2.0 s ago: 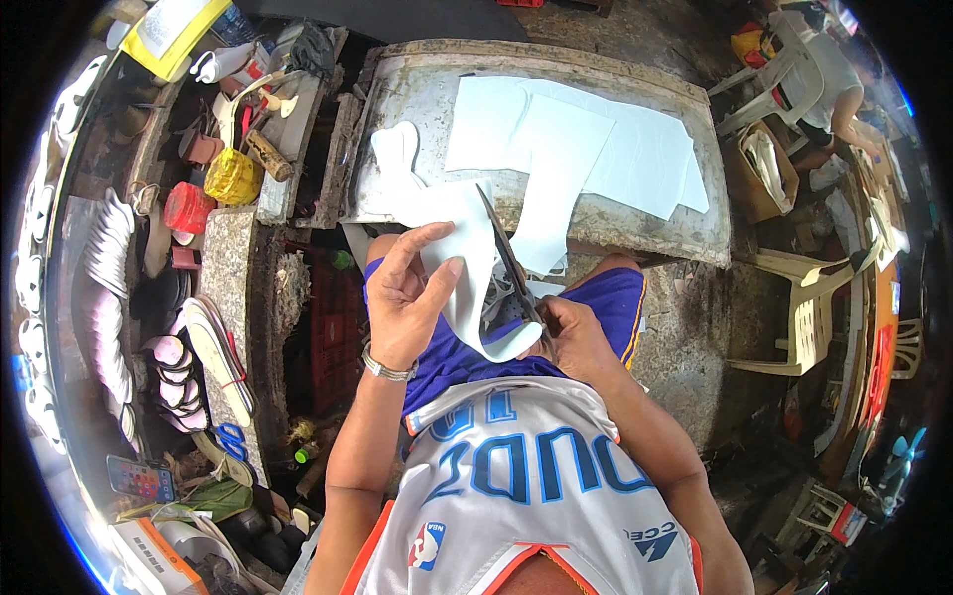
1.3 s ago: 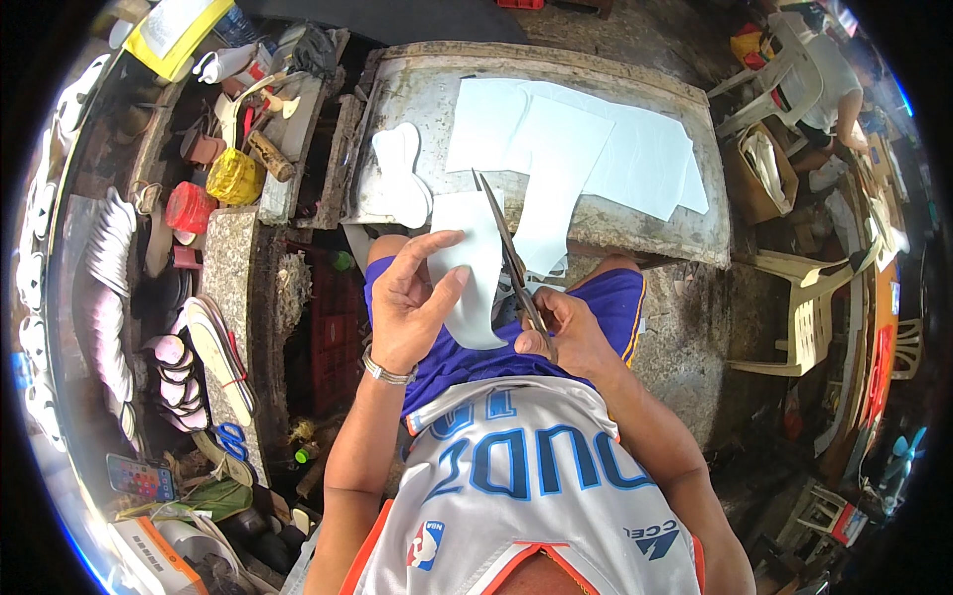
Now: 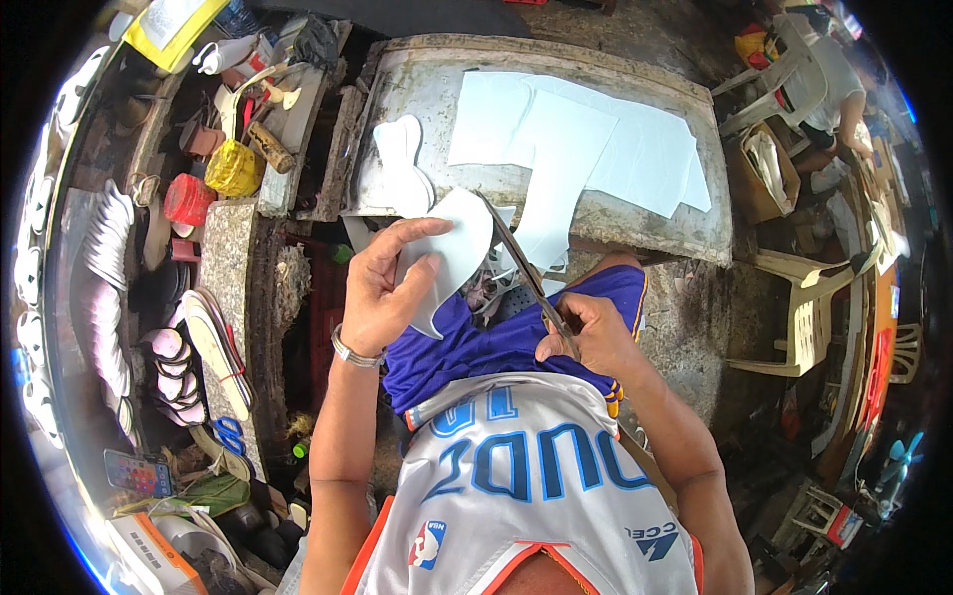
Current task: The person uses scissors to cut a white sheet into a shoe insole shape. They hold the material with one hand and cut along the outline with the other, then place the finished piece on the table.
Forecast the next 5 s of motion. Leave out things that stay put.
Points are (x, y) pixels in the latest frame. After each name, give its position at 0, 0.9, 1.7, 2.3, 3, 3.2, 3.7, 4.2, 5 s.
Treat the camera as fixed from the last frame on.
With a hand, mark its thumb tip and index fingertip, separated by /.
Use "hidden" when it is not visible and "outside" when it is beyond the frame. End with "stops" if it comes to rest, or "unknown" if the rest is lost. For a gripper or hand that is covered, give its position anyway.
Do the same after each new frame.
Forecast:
large metal scissors: (532, 280) (529, 268) (535, 278) (541, 292) (540, 298) (537, 295) (540, 306) (577, 309) (584, 302)
white insole piece: (451, 253) (460, 265) (455, 273) (445, 283) (439, 285) (439, 285) (437, 289) (423, 247) (402, 160)
left hand: (430, 268)/(442, 231) (441, 278)/(460, 247) (430, 280)/(457, 262) (421, 281)/(443, 275) (419, 276)/(435, 273) (422, 278)/(438, 275) (425, 283)/(430, 271) (446, 235)/(448, 187) (420, 151)/(405, 126)
right hand: (531, 353)/(553, 331) (533, 344)/(551, 323) (541, 353)/(570, 329) (556, 363)/(586, 337) (555, 365)/(585, 341) (554, 364)/(584, 341) (560, 369)/(589, 343) (571, 354)/(604, 354) (574, 337)/(594, 350)

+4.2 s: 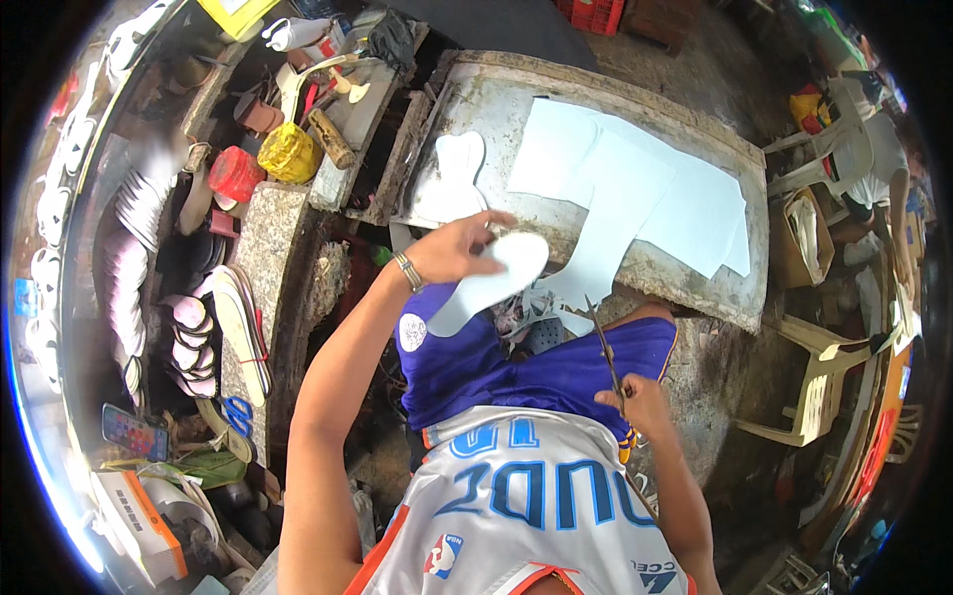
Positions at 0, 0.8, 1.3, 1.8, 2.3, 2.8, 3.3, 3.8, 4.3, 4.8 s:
large metal scissors: (608, 354) (615, 348) (640, 341) (612, 341) (584, 329) (584, 323) (582, 325) (578, 322) (579, 326) (584, 314)
white insole piece: (488, 283) (473, 177) stops
white sheet with traced insole outline: (618, 208) (618, 208) (615, 222) (591, 232) (590, 227) (584, 239) (585, 243) (581, 242) (578, 241) (576, 265)
left hand: (499, 264)/(508, 216) (480, 171)/(470, 142) (607, 258)/(574, 211) (586, 205)/(572, 170) (563, 200)/(531, 138) (562, 217)/(526, 145) (563, 223)/(525, 146) (560, 224)/(524, 146) (559, 226)/(523, 147) (562, 258)/(533, 178)
right hand: (595, 397)/(625, 401) (600, 380)/(616, 396) (625, 365)/(621, 381) (599, 377)/(595, 386) (563, 389)/(567, 374) (564, 387)/(574, 375) (557, 391)/(576, 381) (554, 394)/(576, 384) (555, 395)/(574, 387) (559, 384)/(575, 377)

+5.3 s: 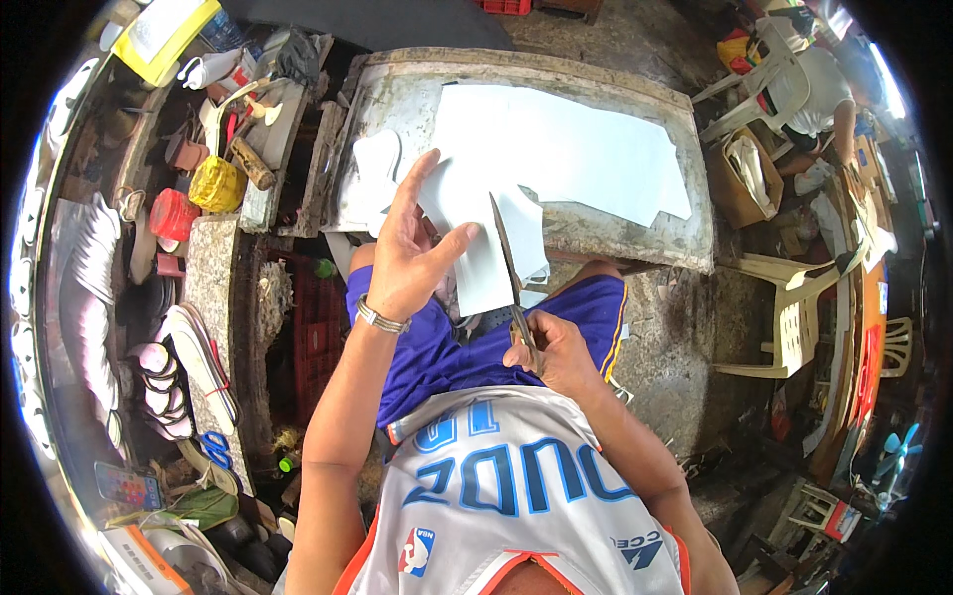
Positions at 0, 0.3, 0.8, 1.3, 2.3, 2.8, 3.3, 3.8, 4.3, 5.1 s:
large metal scissors: (514, 283) (510, 288) (513, 294) (512, 284) (508, 298) (508, 284) (507, 287) (508, 301) stops
white sheet with traced insole outline: (478, 228) (474, 229) (470, 234) (468, 235) (455, 216) (455, 219) (450, 220) (450, 232) stops
left hand: (477, 232)/(434, 157) (469, 217)/(428, 154) (463, 217)/(428, 165) (470, 228)/(408, 164) (451, 207)/(395, 156) (461, 226)/(392, 161) (456, 228)/(387, 160) (444, 232)/(402, 173) (449, 252)/(391, 177) (440, 259)/(395, 173)

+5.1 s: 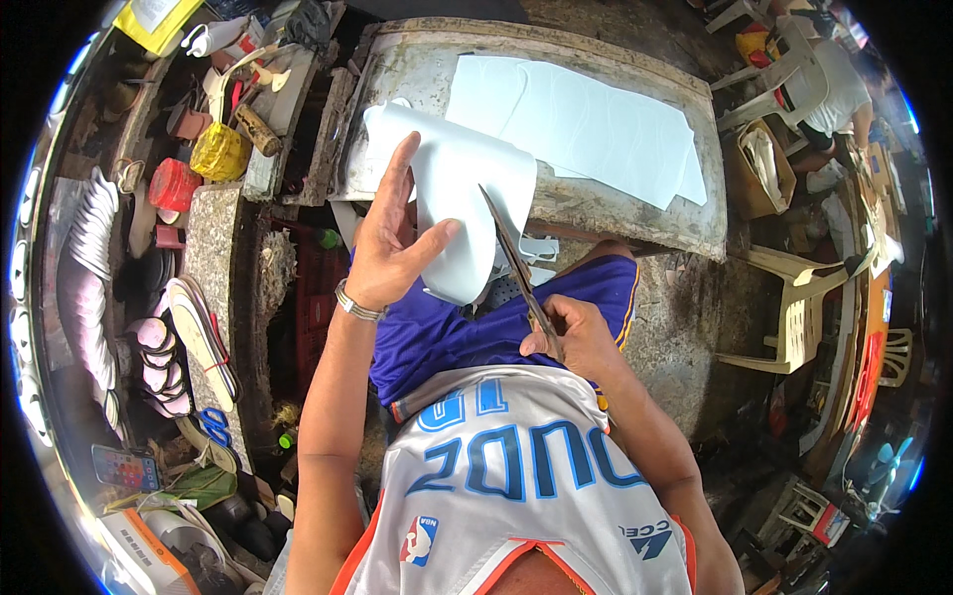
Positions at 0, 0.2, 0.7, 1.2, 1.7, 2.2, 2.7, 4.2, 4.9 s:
large metal scissors: (520, 274) (521, 276) (521, 277) (512, 265) (508, 261) (507, 262) (506, 262) (522, 274) (553, 216)
white sheet with traced insole outline: (463, 196) (462, 195) (456, 195) (457, 196) (457, 195) (457, 195) (458, 196) (459, 224) (485, 183)
left hand: (457, 229)/(412, 138) (455, 230)/(415, 138) (446, 234)/(424, 136) (443, 240)/(425, 138) (441, 247)/(430, 143) (442, 247)/(431, 139) (440, 248)/(433, 139) (430, 255)/(468, 160) (493, 186)/(538, 132)
right hand: (513, 349)/(542, 335) (515, 350)/(544, 338) (527, 352)/(554, 342) (517, 340)/(537, 327) (513, 331)/(534, 327) (509, 334)/(533, 322) (510, 334)/(535, 321) (538, 339)/(565, 321) (552, 264)/(577, 269)

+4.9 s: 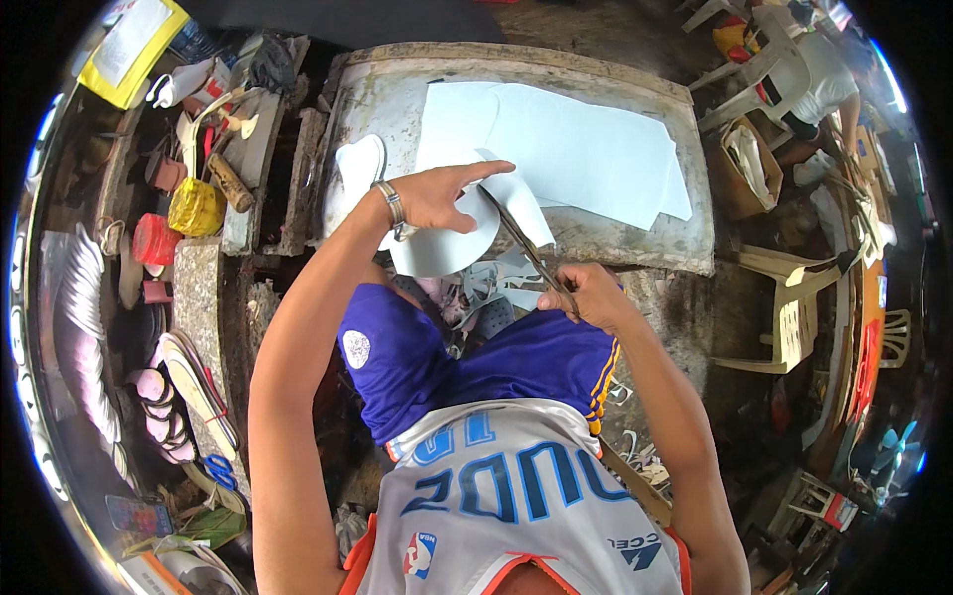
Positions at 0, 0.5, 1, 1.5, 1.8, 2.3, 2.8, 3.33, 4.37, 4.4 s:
large metal scissors: (532, 253) (527, 229) (540, 225) (522, 187) (544, 189) (522, 241) (476, 293) stops
white sheet with traced insole outline: (459, 226) (460, 210) (435, 205) (458, 283) (469, 251) (407, 247) (392, 249) (384, 252) (376, 258) (376, 258)
left hand: (467, 231)/(511, 167) (475, 203)/(514, 158) (454, 192)/(482, 123) (456, 262)/(435, 183) (441, 273)/(450, 257) (394, 255)/(352, 227) (384, 262)/(352, 241) (384, 272)/(350, 251) (378, 275)/(332, 255) (379, 276)/(333, 255)
right hand: (533, 304)/(559, 304) (522, 264)/(546, 278) (526, 260)/(547, 271) (483, 257)/(499, 243) (481, 260)/(500, 246) (472, 315)/(493, 307) (453, 371)/(482, 359) (450, 370)/(475, 351) stops

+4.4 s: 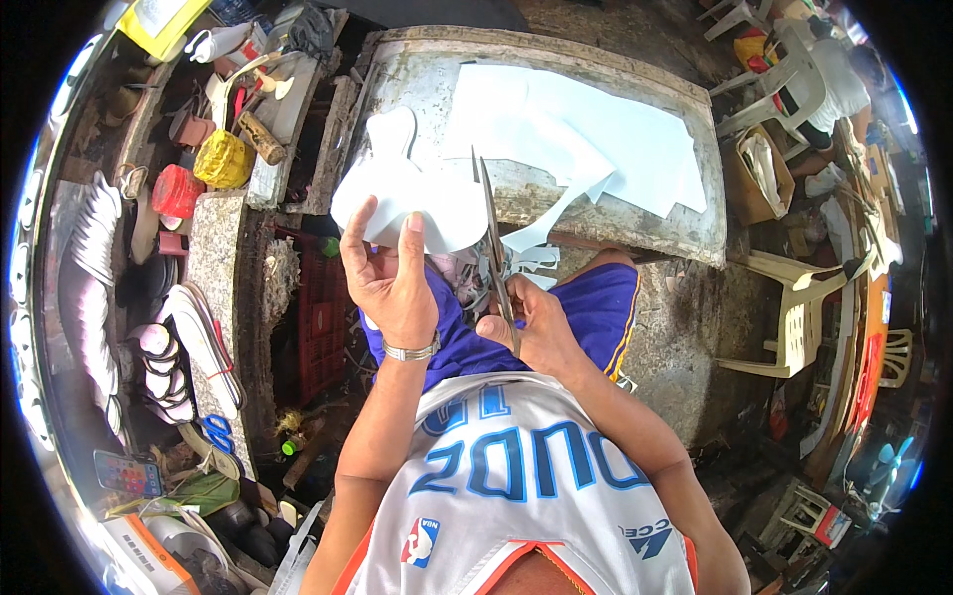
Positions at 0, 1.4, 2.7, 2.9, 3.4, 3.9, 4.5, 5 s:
large metal scissors: (496, 256) (499, 262) (506, 272) (506, 278) (501, 271) stops
white sheet with traced insole outline: (412, 205) (408, 192) (410, 182) (406, 181) (423, 200) stops
left hand: (414, 222)/(370, 200) (417, 210)/(358, 169) (421, 211)/(359, 138) (420, 210)/(360, 137) (438, 222)/(390, 157) (443, 227)/(392, 157) (442, 237)/(396, 158) (443, 238)/(399, 158)
right hand: (472, 328)/(500, 313) (483, 336)/(518, 323) (502, 349)/(539, 339) (507, 355)/(540, 342) (494, 349)/(523, 336) (492, 343)/(517, 333) (492, 351)/(523, 338) (491, 352)/(523, 341)

